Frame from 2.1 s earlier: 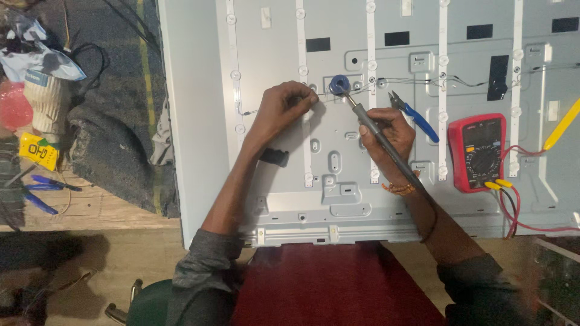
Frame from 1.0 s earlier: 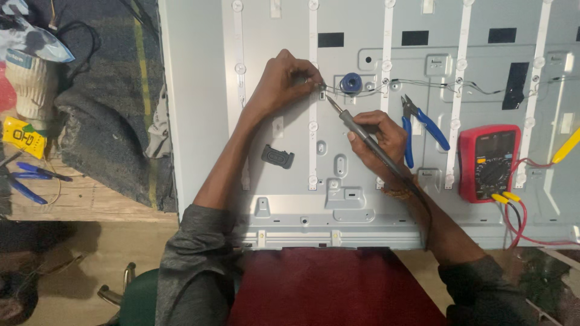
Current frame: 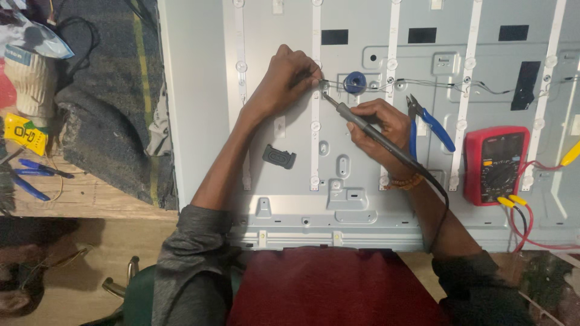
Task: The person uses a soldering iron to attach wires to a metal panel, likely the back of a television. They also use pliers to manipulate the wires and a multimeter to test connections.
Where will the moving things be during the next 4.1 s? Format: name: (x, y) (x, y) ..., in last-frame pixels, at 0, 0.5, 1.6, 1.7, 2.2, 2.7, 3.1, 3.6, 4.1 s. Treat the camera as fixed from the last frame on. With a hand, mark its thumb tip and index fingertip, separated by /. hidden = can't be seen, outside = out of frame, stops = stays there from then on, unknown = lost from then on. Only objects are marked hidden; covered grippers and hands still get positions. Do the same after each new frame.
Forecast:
gray soldering iron: (362, 125) (360, 123) (358, 124) (358, 124) (360, 126) (364, 128) (375, 116) (344, 129) (342, 110)
short thin jumper wire: hidden hidden hidden hidden hidden (307, 85) (280, 105) (255, 123) (250, 126)
left hand: (317, 83)/(316, 80) (319, 84)/(316, 83) (317, 83)/(314, 82) (316, 84)/(314, 83) (317, 85)/(315, 84) (316, 83)/(317, 78) (299, 82)/(293, 81) (299, 110)/(296, 103) (290, 103)/(287, 102)
right hand: (350, 123)/(353, 111) (348, 121)/(349, 110) (345, 123)/(347, 112) (346, 123)/(348, 112) (348, 122)/(351, 112) (352, 124)/(355, 114) (359, 115)/(360, 111) (321, 129)/(324, 118) (325, 118)/(334, 110)

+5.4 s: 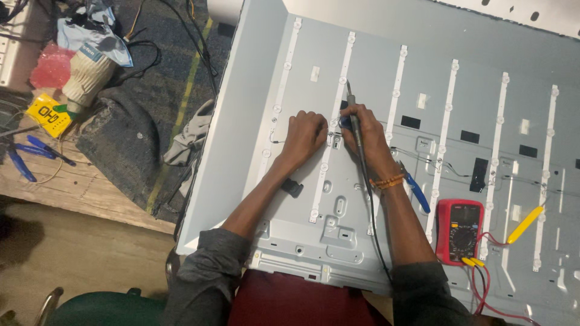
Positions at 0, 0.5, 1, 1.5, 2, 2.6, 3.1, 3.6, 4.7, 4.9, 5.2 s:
gray soldering iron: (355, 122) (349, 118) (344, 122) (362, 114) (364, 116) (380, 159) (367, 163) (365, 161) (358, 126) stops
blue solder spool: hidden hidden hidden (352, 117) (352, 117) (365, 111) stops
short thin jumper wire: (281, 142) (284, 137) (285, 137) (284, 136) (284, 135) (288, 133) (290, 130) stops
left hand: (324, 130)/(323, 128) (326, 124)/(327, 120) (330, 129)/(327, 123) (330, 124)/(328, 121) (331, 124)/(328, 122) (335, 125)/(336, 122) (339, 124)/(339, 121) (340, 125)/(338, 122) (342, 131)/(342, 125) stops
right hand: (344, 130)/(346, 112) (341, 124)/(341, 114) (337, 126)/(337, 120) (342, 126)/(350, 110) (346, 125)/(355, 109) (372, 153)/(380, 143) (358, 158)/(362, 145) (358, 158)/(362, 144) (351, 134)/(351, 124) stops

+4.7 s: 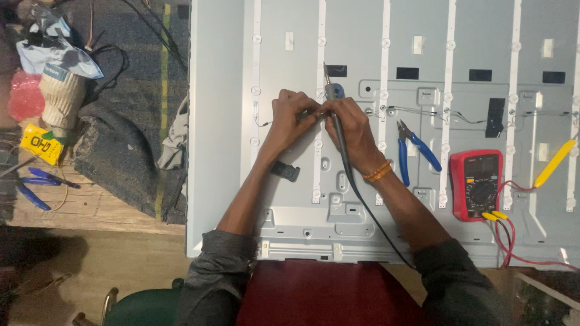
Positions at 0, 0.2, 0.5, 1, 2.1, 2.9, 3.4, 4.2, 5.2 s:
gray soldering iron: (333, 109) (336, 109) (333, 110) (353, 93) (364, 126) (368, 109) (361, 114) (368, 136) (358, 156)
blue solder spool: (336, 91) (336, 91) (336, 91) (336, 91) (336, 91) (357, 115) (350, 117) stops
right hand: (328, 118)/(325, 107) (329, 118)/(328, 107) (329, 120)/(326, 111) (347, 102)/(343, 98) (352, 127)/(351, 118) (347, 120)/(356, 102) (338, 125)/(347, 107) (356, 141)/(361, 123) (347, 156)/(352, 144)

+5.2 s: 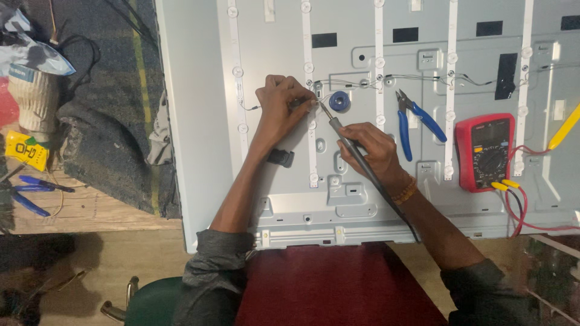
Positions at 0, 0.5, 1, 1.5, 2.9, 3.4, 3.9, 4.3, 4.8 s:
gray soldering iron: (350, 143) (351, 143) (348, 143) (349, 144) (329, 100) (372, 96) (362, 128) (354, 142) (351, 141)
right hand: (339, 143)/(343, 131) (340, 143)/(344, 131) (340, 143)/(342, 130) (340, 144)/(342, 131) (321, 104)/(321, 99) (366, 109)/(364, 105) (353, 131)/(353, 128) (346, 142)/(350, 130) (344, 140)/(346, 130)

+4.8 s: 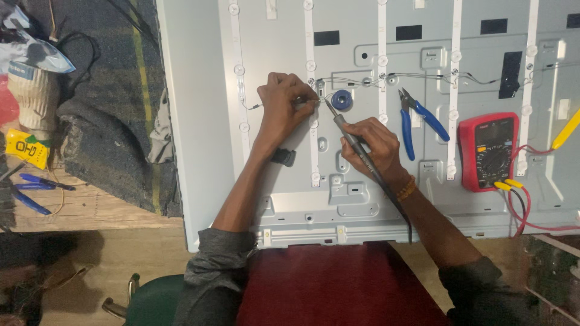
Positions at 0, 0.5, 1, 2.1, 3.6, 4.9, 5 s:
gray soldering iron: (352, 139) (351, 138) (350, 139) (353, 138) (351, 100) (366, 110) (366, 112)
blue solder spool: (342, 100) (342, 100) (342, 100) (342, 100) (344, 105) (360, 43) (360, 43)
short thin jumper wire: (259, 105) (259, 105) (259, 105) (258, 106) (300, 84) (287, 89) (287, 88)
left hand: (313, 107)/(315, 99) (314, 107)/(315, 99) (315, 106)/(314, 99) (312, 105)/(313, 97) (303, 91)/(308, 78) (302, 91)/(305, 65) (303, 91)/(306, 66)
right hand: (345, 138)/(347, 127) (344, 139)/(346, 128) (343, 139)/(344, 128) (346, 137)/(349, 128) (333, 111)/(341, 90) (357, 113)/(357, 100) (356, 116)/(355, 101)

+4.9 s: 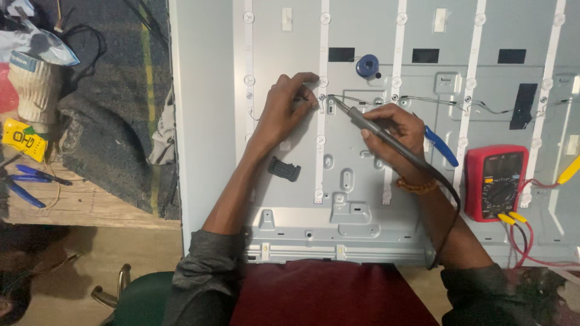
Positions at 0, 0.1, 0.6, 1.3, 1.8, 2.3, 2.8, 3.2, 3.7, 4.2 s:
gray soldering iron: (373, 129) (373, 130) (373, 126) (374, 122) (374, 122) (377, 120) (374, 121) (381, 139) (272, 149) (249, 152)
short thin jumper wire: (295, 101) (296, 100) (298, 101) (298, 99) (298, 99) (298, 100) (296, 101) (292, 112) (292, 112) (245, 155)
left hand: (311, 103)/(316, 78) (311, 104)/(316, 80) (314, 105)/(317, 79) (315, 104)/(317, 85) (315, 104)/(316, 88) (315, 104)/(315, 90) (314, 107)/(314, 92) (276, 95)/(277, 85) (230, 150)/(236, 142) (231, 164)/(238, 147)
right hand: (364, 130)/(366, 117) (363, 133)/(363, 119) (363, 130)/(363, 115) (364, 127)/(363, 113) (366, 127)/(364, 113) (369, 126)/(367, 112) (367, 126)/(368, 115) (376, 136)/(369, 127) (261, 164)/(263, 149) (243, 163)/(238, 155)

